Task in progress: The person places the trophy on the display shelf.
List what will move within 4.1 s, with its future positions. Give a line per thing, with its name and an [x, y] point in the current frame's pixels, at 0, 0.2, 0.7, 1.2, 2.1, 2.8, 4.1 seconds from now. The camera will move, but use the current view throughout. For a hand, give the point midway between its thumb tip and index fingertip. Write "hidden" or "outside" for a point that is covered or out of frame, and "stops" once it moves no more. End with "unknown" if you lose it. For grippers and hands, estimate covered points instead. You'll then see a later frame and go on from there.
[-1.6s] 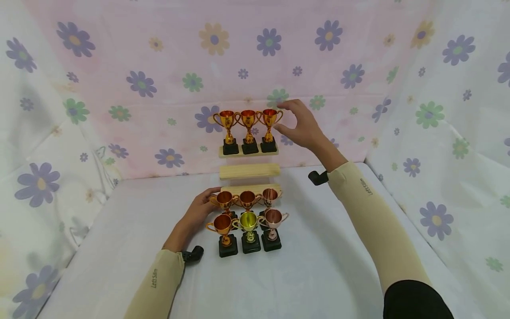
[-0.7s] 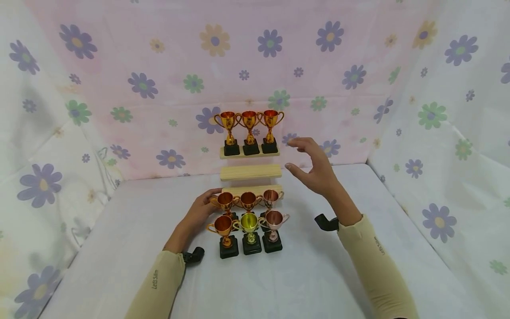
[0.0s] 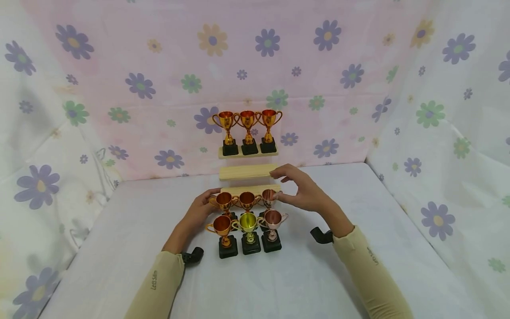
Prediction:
rose-gold trophy cup: [269, 200] [269, 200] [269, 201] [269, 199] [272, 196] [273, 189] [254, 164]
right hand: [267, 186] [264, 190] [261, 198] [261, 199] [265, 192] [266, 179] [243, 150]

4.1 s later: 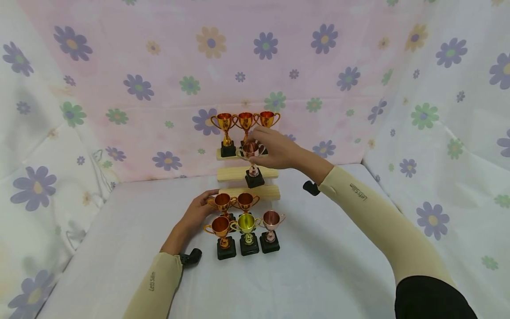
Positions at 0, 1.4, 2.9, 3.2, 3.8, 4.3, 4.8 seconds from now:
rose-gold trophy cup: [253, 165] [228, 157] stops
right hand: [242, 151] [218, 144] [228, 136] [241, 142] [254, 165] [252, 180] [257, 193]

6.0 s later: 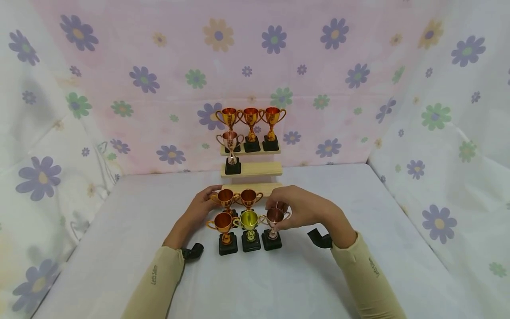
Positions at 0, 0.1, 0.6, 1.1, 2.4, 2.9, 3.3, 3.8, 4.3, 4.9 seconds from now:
rose-gold trophy cup: [273, 228] [274, 227] [276, 223] [279, 210] [275, 178] [266, 171] [261, 160] [259, 154] [254, 153] [253, 152]
right hand: [265, 222] [265, 222] [267, 215] [271, 200] [268, 166] [257, 158] [252, 148] [249, 141] [244, 140] [244, 138]

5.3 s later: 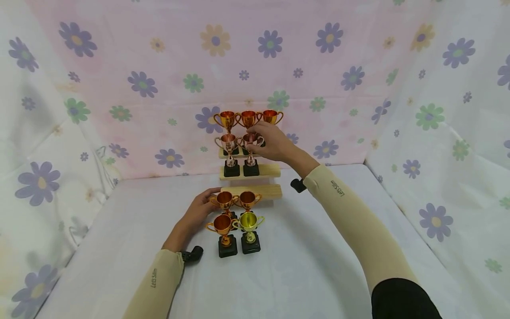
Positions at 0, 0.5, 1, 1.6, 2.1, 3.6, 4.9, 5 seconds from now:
orange-copper trophy cup: [247, 204] [247, 204] [247, 204] [247, 204] [247, 204] [247, 202] [258, 194] [259, 193]
right hand: [242, 140] [246, 140] [260, 141] [265, 157] [255, 174] [239, 201] [252, 184] [254, 182]

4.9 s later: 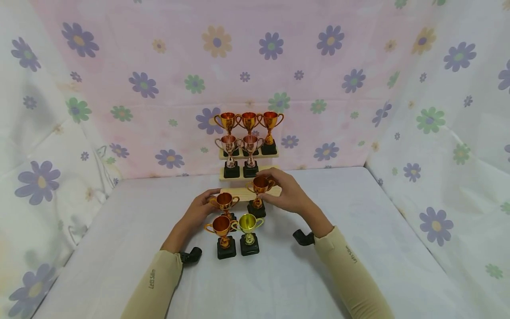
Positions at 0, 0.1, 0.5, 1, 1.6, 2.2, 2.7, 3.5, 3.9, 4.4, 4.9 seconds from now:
orange-copper trophy cup: [258, 196] [259, 194] [264, 190] [268, 180] [273, 172] [274, 162] [272, 157] stops
right hand: [252, 186] [254, 183] [260, 178] [263, 169] [265, 161] [268, 149] [266, 145] [265, 143] [268, 144] [279, 147] [279, 160]

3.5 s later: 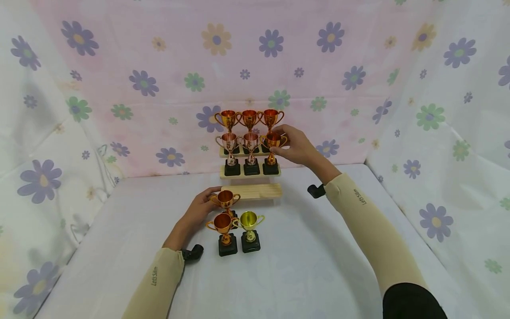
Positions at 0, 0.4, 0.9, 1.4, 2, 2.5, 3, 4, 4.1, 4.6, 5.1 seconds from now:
yellow-gold trophy cup: [249, 231] [249, 231] [249, 231] [249, 231] [249, 231] [249, 231] [249, 231] [250, 230] [251, 229] [254, 225] [255, 216]
right hand: [266, 141] [269, 141] [280, 144] [280, 158] [266, 177] [249, 201] [241, 219] [241, 222] [241, 221] [245, 216] [248, 206]

